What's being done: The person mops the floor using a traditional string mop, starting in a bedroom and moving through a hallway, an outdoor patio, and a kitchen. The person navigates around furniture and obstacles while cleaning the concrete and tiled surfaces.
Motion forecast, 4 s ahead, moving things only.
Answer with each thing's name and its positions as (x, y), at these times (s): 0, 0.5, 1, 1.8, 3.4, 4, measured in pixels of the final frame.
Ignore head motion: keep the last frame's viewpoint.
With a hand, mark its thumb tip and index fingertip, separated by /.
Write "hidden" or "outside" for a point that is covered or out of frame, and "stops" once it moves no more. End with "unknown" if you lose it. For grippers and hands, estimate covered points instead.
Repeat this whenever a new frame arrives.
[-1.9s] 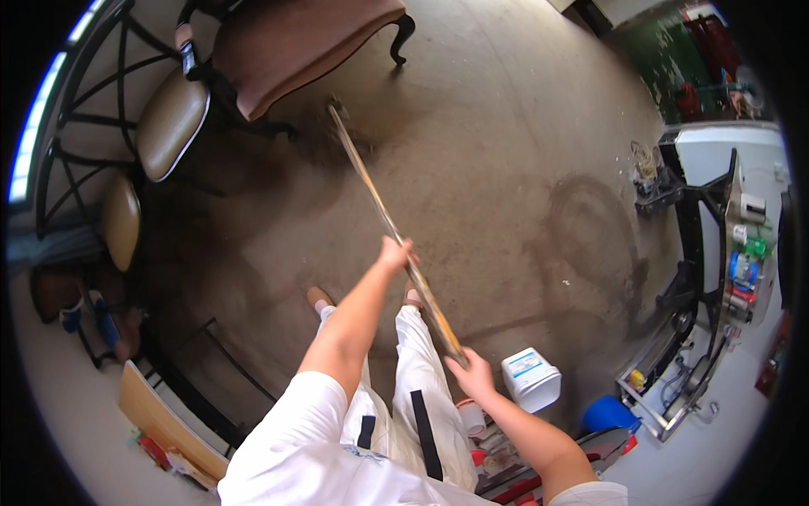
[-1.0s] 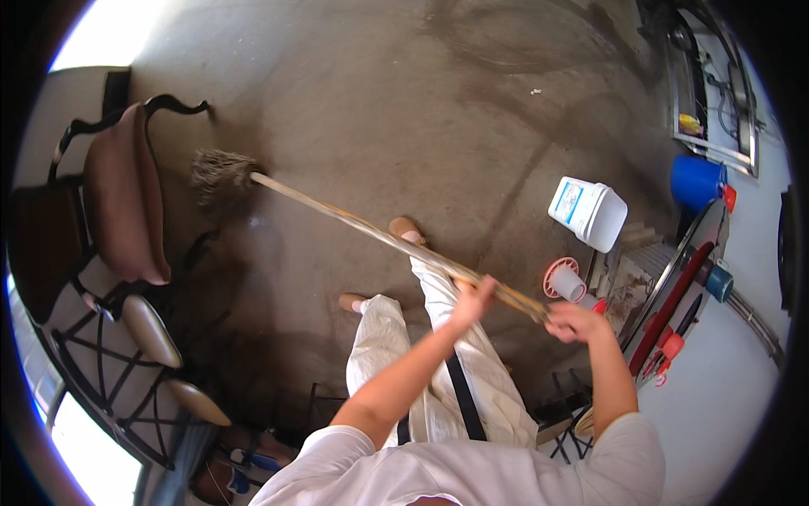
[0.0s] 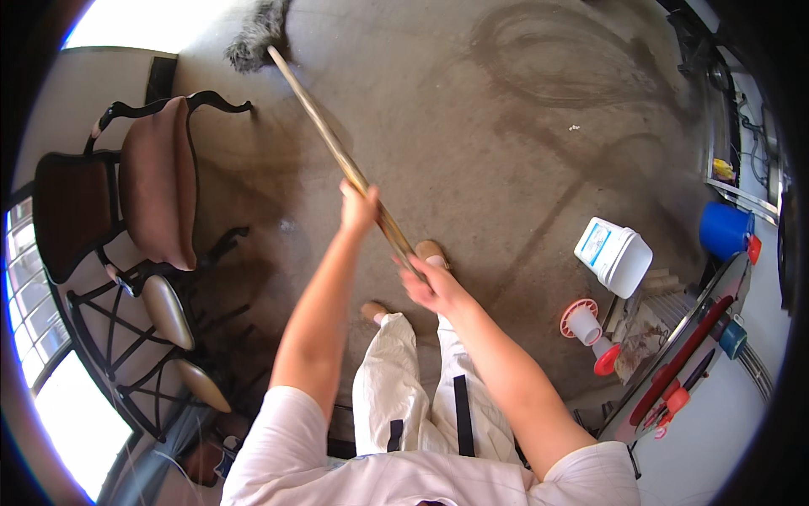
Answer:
string mop with wooden handle: (321, 126) (491, 245) (510, 103) outside outside outside
left hand: (374, 187)/(346, 178) (530, 404)/(515, 390) (534, 211)/(512, 203) outside outside outside
right hand: (413, 258)/(398, 262) (525, 470)/(512, 467) (529, 326)/(535, 325) outside outside outside

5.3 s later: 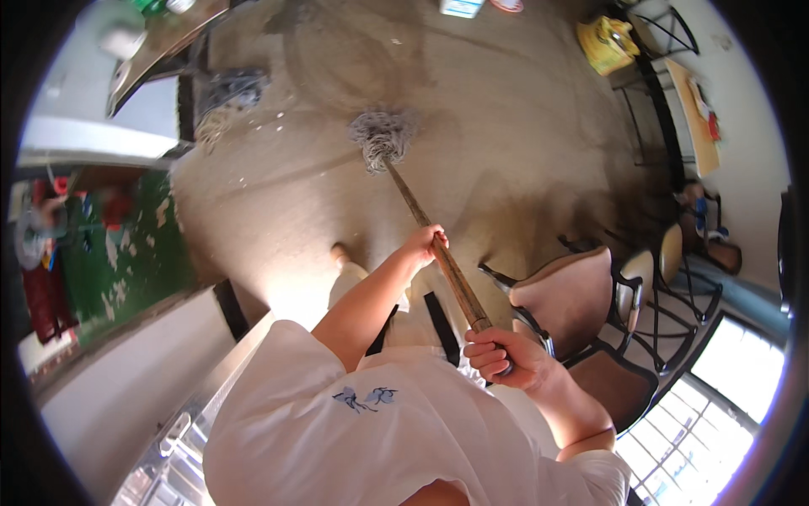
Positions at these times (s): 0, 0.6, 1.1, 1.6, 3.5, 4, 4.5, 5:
string mop with wooden handle: (421, 218) (248, 294) (242, 238) (335, 98) (385, 303) (418, 153) (502, 295) (536, 347)
left hand: (440, 228)/(438, 231) (278, 279)/(284, 282) (273, 227)/(277, 229) (372, 101)/(379, 102) (378, 253)/(386, 239) (406, 124)/(413, 122) (452, 247)/(454, 242) (502, 327)/(499, 320)
right hand: (478, 334)/(492, 339) (270, 280)/(270, 290) (259, 213)/(263, 210) (420, 66)/(426, 84) (421, 238)/(425, 241) (525, 165)/(531, 152) (602, 307)/(605, 302) (577, 311)/(578, 318)

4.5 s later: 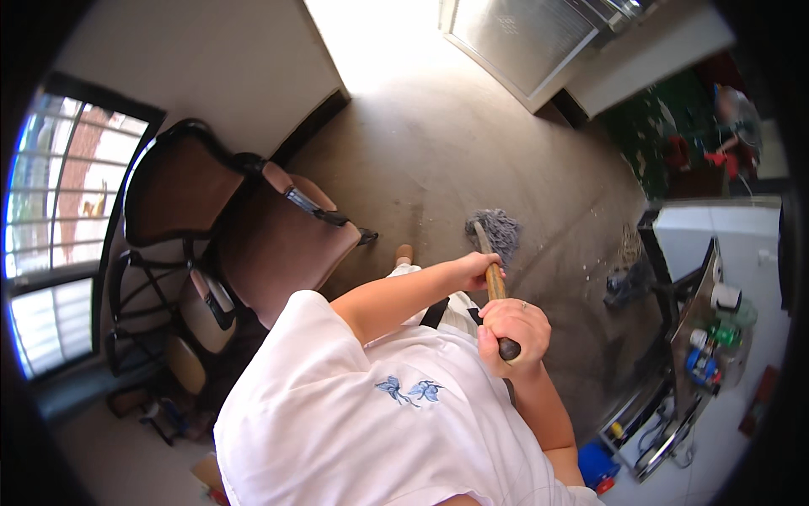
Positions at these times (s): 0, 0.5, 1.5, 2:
string mop with wooden handle: (489, 257) (359, 208) (494, 367) (347, 399)
left hand: (502, 262)/(501, 266) (378, 204)/(387, 210) (499, 327)/(500, 330) (379, 352)/(380, 354)
right hand: (486, 325)/(499, 334) (400, 284)/(399, 280) (508, 444)/(509, 442) (362, 480)/(362, 484)

